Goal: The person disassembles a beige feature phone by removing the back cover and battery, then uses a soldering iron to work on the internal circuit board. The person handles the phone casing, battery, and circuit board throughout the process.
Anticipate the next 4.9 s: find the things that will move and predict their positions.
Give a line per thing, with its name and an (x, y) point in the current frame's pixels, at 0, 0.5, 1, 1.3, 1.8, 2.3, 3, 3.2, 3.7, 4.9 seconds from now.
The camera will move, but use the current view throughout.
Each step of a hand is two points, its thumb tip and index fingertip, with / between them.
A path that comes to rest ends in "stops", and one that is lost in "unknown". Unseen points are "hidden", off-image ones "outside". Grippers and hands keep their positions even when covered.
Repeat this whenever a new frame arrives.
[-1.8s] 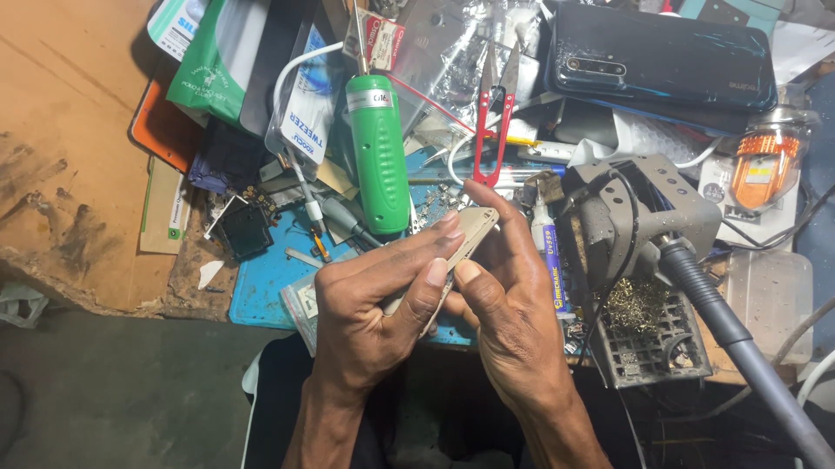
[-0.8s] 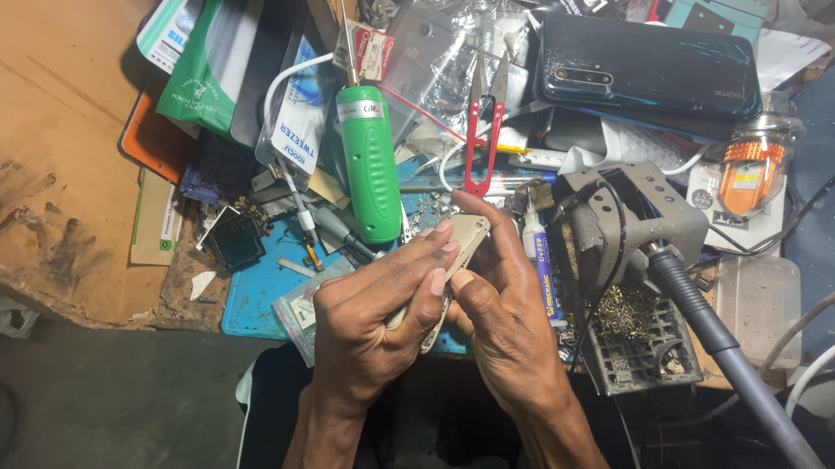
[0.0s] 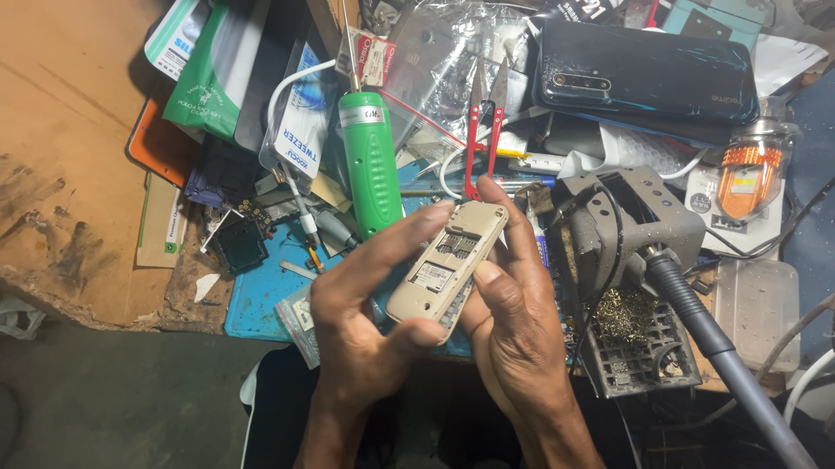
beige phone body with circuit board: (447, 268) (442, 268) (433, 263) (428, 264) (429, 263) (431, 255) (442, 246) (439, 250) (441, 256) (415, 253)
beige phone front cover with keypad: (459, 305) (450, 305) hidden hidden hidden hidden hidden (447, 289) (451, 298) (433, 296)
left hand: (442, 335)/(434, 219) (368, 303)/(406, 225) (414, 297)/(424, 239) (418, 287)/(421, 238) (420, 273)/(423, 241) (421, 274)/(433, 237) (443, 300)/(445, 245) (444, 309)/(443, 254) (463, 313)/(445, 264) (413, 288)/(409, 256)
right hand: (480, 257)/(487, 190) (472, 256)/(492, 187) (445, 268)/(474, 191) (440, 270)/(471, 189) (442, 270)/(469, 194) (439, 273)/(476, 187) (468, 256)/(487, 183) (459, 259)/(485, 184) (472, 265)/(479, 192) (452, 265)/(447, 198)

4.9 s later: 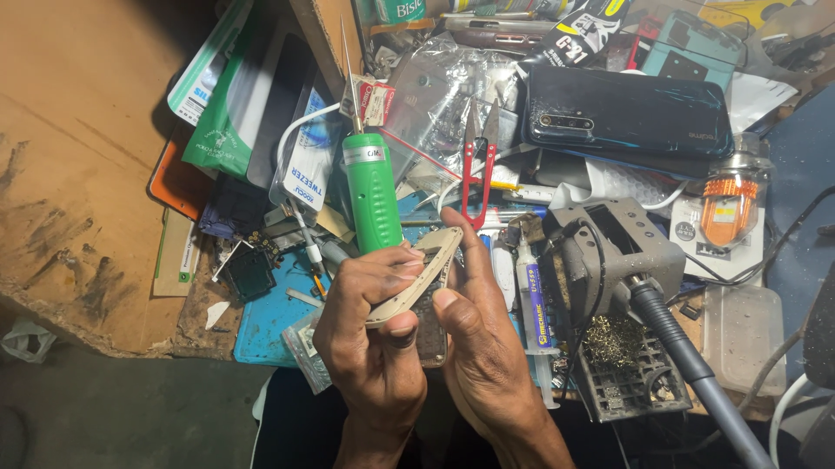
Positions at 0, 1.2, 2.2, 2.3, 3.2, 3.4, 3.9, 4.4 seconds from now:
beige phone body with circuit board: (416, 276) (405, 291) (377, 271) (379, 271) (404, 293) (414, 294) (414, 300) (420, 303)
beige phone front cover with keypad: (433, 317) (418, 290) (385, 268) (387, 268) (412, 289) (422, 290) (425, 296) (431, 304)
left hand: (415, 310)/(410, 280) (412, 293)/(401, 206) (337, 263)/(346, 185) (342, 264)/(350, 184) (349, 285)/(372, 224) (369, 291)/(392, 237) (355, 278)/(402, 257) (355, 275)/(416, 247)
right hand: (451, 288)/(445, 223) (404, 325)/(427, 223) (424, 315)/(440, 267) (423, 308)/(433, 280) (409, 306)/(434, 281) (409, 305)/(431, 277) (402, 309)/(435, 271) (401, 309)/(439, 278)

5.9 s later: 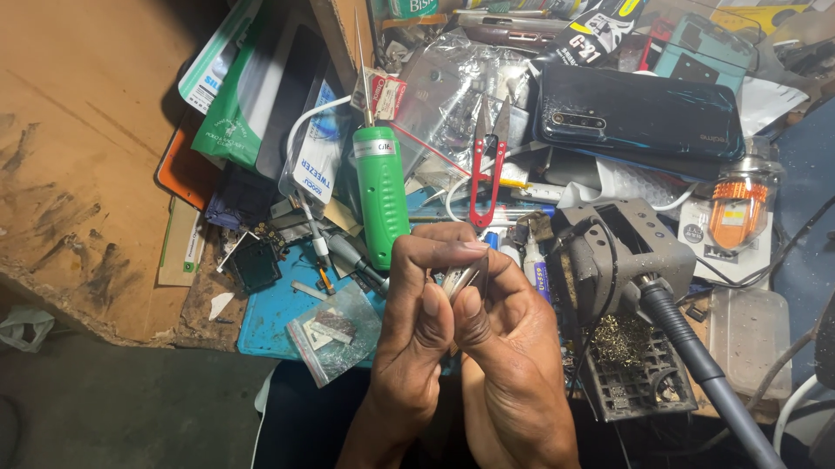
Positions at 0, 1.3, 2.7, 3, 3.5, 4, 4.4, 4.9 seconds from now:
beige phone body with circuit board: (455, 283) (459, 287) (423, 263) (453, 267) (468, 270) (472, 271) (472, 290) (467, 273)
beige phone front cover with keypad: (470, 280) (477, 282) (440, 272) (463, 270) hidden hidden hidden hidden
left hand: (425, 288)/(471, 251) (455, 321)/(470, 264) (412, 265)/(427, 192) (399, 303)/(457, 212) (430, 305)/(464, 246) (462, 294)/(472, 253) (467, 308)/(466, 268) (459, 306)/(467, 246)
right hand: (464, 293)/(445, 255) (481, 301)/(448, 261) (439, 302)/(473, 202) (433, 318)/(485, 187) (456, 298)/(504, 195) (484, 291)/(500, 207) (487, 301)/(500, 219) (491, 281)/(505, 200)

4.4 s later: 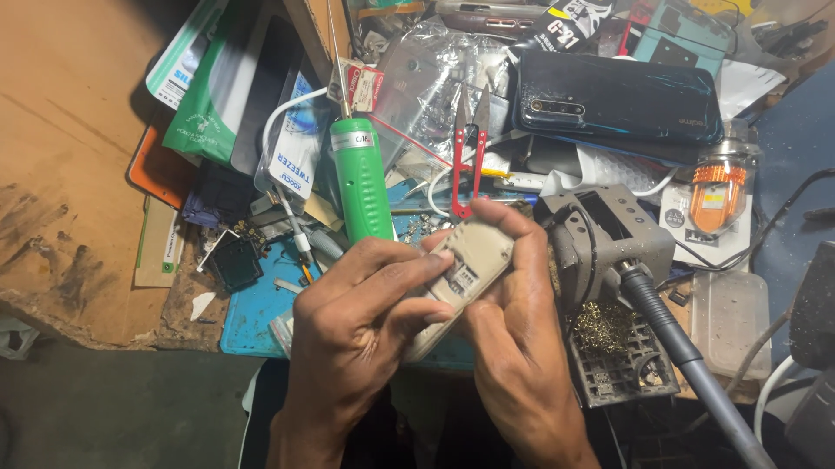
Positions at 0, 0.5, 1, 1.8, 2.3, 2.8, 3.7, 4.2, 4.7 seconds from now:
beige phone body with circuit board: (454, 283) (448, 266) (436, 275) (437, 277) (431, 280) (432, 284) (432, 262) (436, 254) (444, 254)
left hand: (448, 301)/(447, 261) (440, 299)/(447, 238) (429, 304)/(437, 243) (439, 302)/(441, 247) (424, 305)/(432, 249) (423, 314)/(431, 260) (428, 277)/(434, 237) (425, 278)/(428, 240) (435, 283)/(438, 245)
right hand: (469, 293)/(482, 210) (472, 273)/(487, 191) (469, 278)/(484, 205) (466, 278)/(471, 198) (478, 265)/(465, 203) (487, 278)/(468, 218) (459, 265)/(480, 186) (446, 269)/(475, 195) (445, 274)/(469, 198)

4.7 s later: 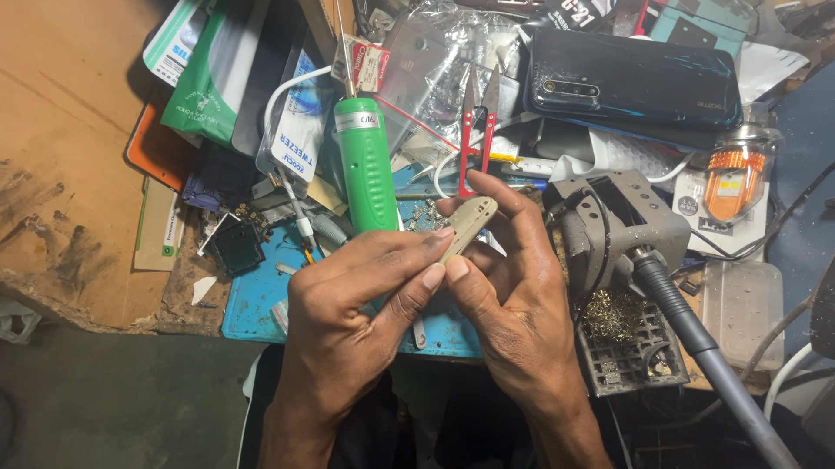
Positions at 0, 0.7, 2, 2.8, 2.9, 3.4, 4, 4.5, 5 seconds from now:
beige phone body with circuit board: (450, 241) (455, 246) (444, 253) (440, 254) (440, 254) (446, 256) (451, 254) (446, 256) (430, 257)
beige phone front cover with keypad: hidden hidden (439, 297) (435, 303) (436, 303) (442, 301) (449, 317) (455, 291) (461, 266)
left hand: (440, 271)/(444, 232) (450, 278)/(445, 236) (449, 280)/(437, 243) (435, 269)/(430, 242) (432, 269)/(427, 242) (400, 298)/(431, 247) (454, 288)/(447, 254) (488, 305)/(453, 257) (462, 294)/(437, 258)
right hand: (451, 262)/(476, 184) (449, 263)/(474, 180) (447, 268)/(478, 181) (451, 271)/(463, 196) (447, 273)/(463, 198) (468, 280)/(454, 198) (482, 250)/(483, 175) (476, 244)/(477, 179) (464, 254)/(471, 179)

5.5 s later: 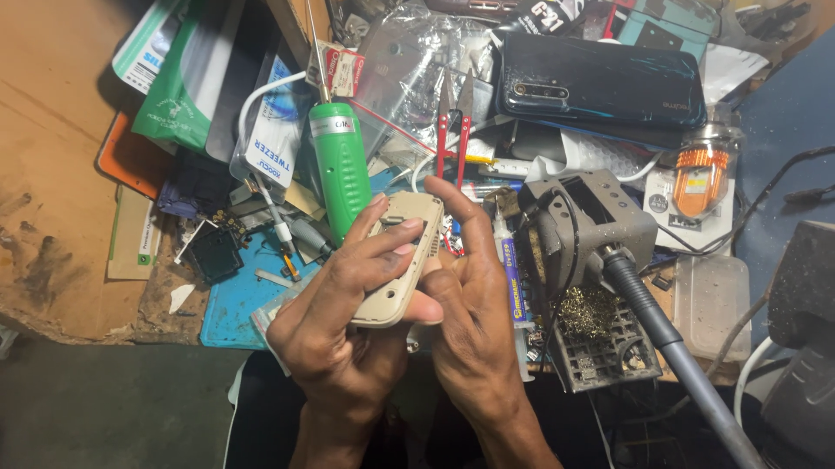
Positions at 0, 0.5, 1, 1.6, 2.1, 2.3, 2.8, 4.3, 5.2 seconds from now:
beige phone body with circuit board: (398, 259) (396, 262) (395, 252) (389, 246) (360, 200) (344, 188) (310, 193) (301, 228) (311, 257)
beige phone front cover with keypad: (432, 257) (429, 256) (431, 258) (410, 285) (407, 271) (407, 269) (414, 269) (427, 264) (405, 253)
left hand: (439, 288)/(419, 271) (449, 278)/(412, 260) (430, 265)/(420, 245) (431, 245)/(411, 235) (406, 170)/(380, 176) (385, 163)/(358, 175) (269, 158)/(276, 164) (291, 231)/(260, 193) (307, 267)/(262, 225)
right hand: (431, 256)/(438, 190) (414, 270)/(424, 196) (409, 260)/(425, 198) (404, 261)/(420, 202) (418, 266)/(414, 194) (420, 270)/(411, 197) (430, 258)/(413, 195) (430, 244)/(447, 190) (408, 270)/(425, 193)

